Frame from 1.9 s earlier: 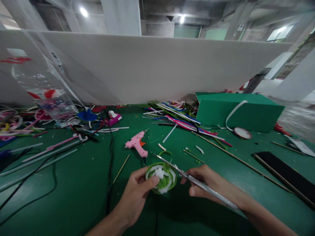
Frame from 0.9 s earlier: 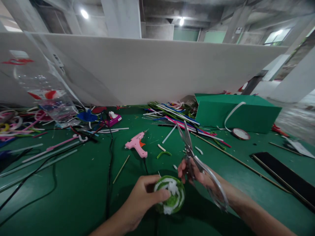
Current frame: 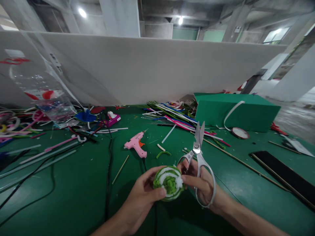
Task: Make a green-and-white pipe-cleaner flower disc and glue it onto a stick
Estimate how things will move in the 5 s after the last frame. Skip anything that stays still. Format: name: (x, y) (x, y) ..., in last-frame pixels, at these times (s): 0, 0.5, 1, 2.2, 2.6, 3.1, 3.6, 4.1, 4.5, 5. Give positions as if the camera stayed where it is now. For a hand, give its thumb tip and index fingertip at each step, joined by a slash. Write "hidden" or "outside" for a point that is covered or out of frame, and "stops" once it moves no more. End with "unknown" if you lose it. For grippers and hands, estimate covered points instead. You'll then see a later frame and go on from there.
green-and-white pipe-cleaner flower disc: (170, 184) (173, 188) (173, 192) (173, 182) (173, 177) (171, 186) (156, 167) (160, 170) stops
silver scissors: (198, 155) (198, 153) (195, 154) (196, 151) (196, 151) (197, 153) (192, 166) (191, 176) stops
left hand: (167, 190)/(164, 168) (171, 190)/(172, 175) (172, 192)/(174, 178) (165, 178)/(169, 172) (156, 170)/(164, 170) (166, 185)/(167, 183) (153, 176)/(148, 157) (157, 178)/(155, 164) stops
right hand: (182, 177)/(186, 169) (183, 175)/(182, 163) (181, 178)/(178, 163) (185, 174)/(179, 159) (184, 171)/(181, 156) (183, 177)/(179, 163) (200, 179)/(182, 175) (198, 192)/(181, 182) (197, 193)/(180, 184) unknown

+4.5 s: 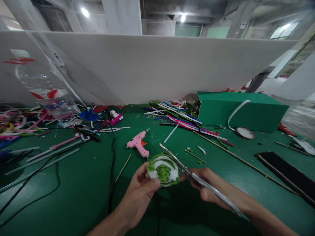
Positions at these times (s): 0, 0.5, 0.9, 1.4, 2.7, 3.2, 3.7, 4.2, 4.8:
green-and-white pipe-cleaner flower disc: (163, 170) (163, 170) (164, 171) (164, 171) (176, 176) (176, 176) (175, 174) (177, 177) (177, 179)
silver scissors: (195, 177) (195, 177) (195, 177) (195, 179) (199, 155) (199, 155) (199, 155) (201, 154) (204, 155)
left hand: (160, 178)/(158, 164) (161, 179)/(158, 166) (161, 180)/(159, 168) (163, 180)/(159, 169) (162, 174)/(169, 172) (167, 175)/(174, 177) (165, 177)/(170, 172) (171, 181)/(177, 179) (171, 183)/(176, 183)

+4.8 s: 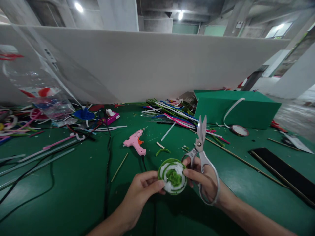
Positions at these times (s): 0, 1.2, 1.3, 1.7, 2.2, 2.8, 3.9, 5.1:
green-and-white pipe-cleaner flower disc: (173, 176) (170, 182) (169, 185) (162, 177) (156, 171) (157, 174) (157, 173) (161, 180)
silver scissors: (199, 152) (193, 155) (193, 156) (198, 159) (191, 173) (190, 176) (190, 178) (192, 148)
left hand: (167, 180)/(171, 180) (172, 193)/(173, 179) (171, 190)/(171, 178) (164, 181)/(163, 170) (155, 174)/(155, 164) (158, 175)/(157, 164) (158, 174)/(158, 166) (162, 179)/(161, 172)
right hand: (184, 170)/(184, 165) (180, 174)/(179, 169) (179, 177)/(178, 171) (191, 178)/(181, 163) (187, 186)/(184, 175) (187, 193)/(182, 180) (183, 189)/(183, 185) (196, 152)/(197, 149)

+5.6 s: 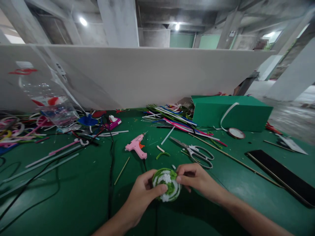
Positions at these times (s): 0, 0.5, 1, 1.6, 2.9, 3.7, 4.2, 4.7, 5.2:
green-and-white pipe-cleaner flower disc: (166, 185) (166, 183) (170, 180) (169, 176) (167, 172) (158, 190) (156, 190) (155, 196) (158, 201)
left hand: (169, 186)/(167, 178) (166, 184)/(164, 177) (161, 171)/(166, 177) (162, 174)/(168, 172) (151, 166)/(168, 166) (148, 166)/(167, 169) (153, 170)/(163, 167) (156, 173)/(165, 173) (160, 179)/(165, 177)
right hand: (175, 180)/(179, 185) (176, 178)/(178, 182) (177, 176)/(182, 181) (178, 173)/(183, 177) (177, 182)/(168, 175) (158, 210)/(148, 168) (157, 192)/(154, 159) (155, 198)/(149, 170) (158, 201)/(148, 169)

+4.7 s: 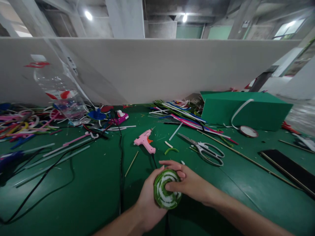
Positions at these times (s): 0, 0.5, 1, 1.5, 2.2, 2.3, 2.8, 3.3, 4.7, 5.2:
green-and-white pipe-cleaner flower disc: (167, 189) (170, 193) (169, 190) (172, 194) (179, 189) (179, 188) (177, 179) (177, 173) (178, 169) (176, 159)
left hand: (167, 167)/(177, 167) (172, 173)/(177, 171) (167, 166)/(176, 166) (163, 163)/(178, 168) (180, 182)/(184, 186) (180, 181)/(183, 182) (181, 178)/(182, 176) (174, 168)/(178, 165) (173, 167)/(175, 168) (162, 157)/(171, 155)
right hand: (167, 191)/(159, 164) (170, 194)/(159, 163) (169, 186)/(162, 159) (175, 179)/(176, 180) (183, 176)/(185, 179) (182, 176)/(184, 178) (182, 174)/(184, 175) (184, 171)/(186, 172) (187, 167)/(187, 170) (185, 164)/(184, 167)

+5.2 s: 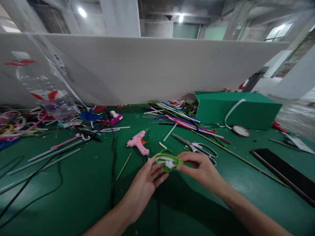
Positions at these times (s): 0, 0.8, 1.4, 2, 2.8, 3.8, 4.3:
green-and-white pipe-cleaner flower disc: (167, 162) (155, 187) (160, 194) (166, 188) (167, 186) (182, 183) (180, 185)
left hand: (154, 160)/(163, 158) (153, 164)/(163, 165) (154, 163)/(170, 166) (172, 180)/(174, 179) (168, 180)/(170, 181) unknown
right hand: (177, 167)/(176, 169) (160, 215)/(155, 187) (168, 181)/(165, 175) (171, 174)/(173, 179) (172, 175)/(174, 178) (184, 170)/(181, 168) (202, 164)/(196, 161)

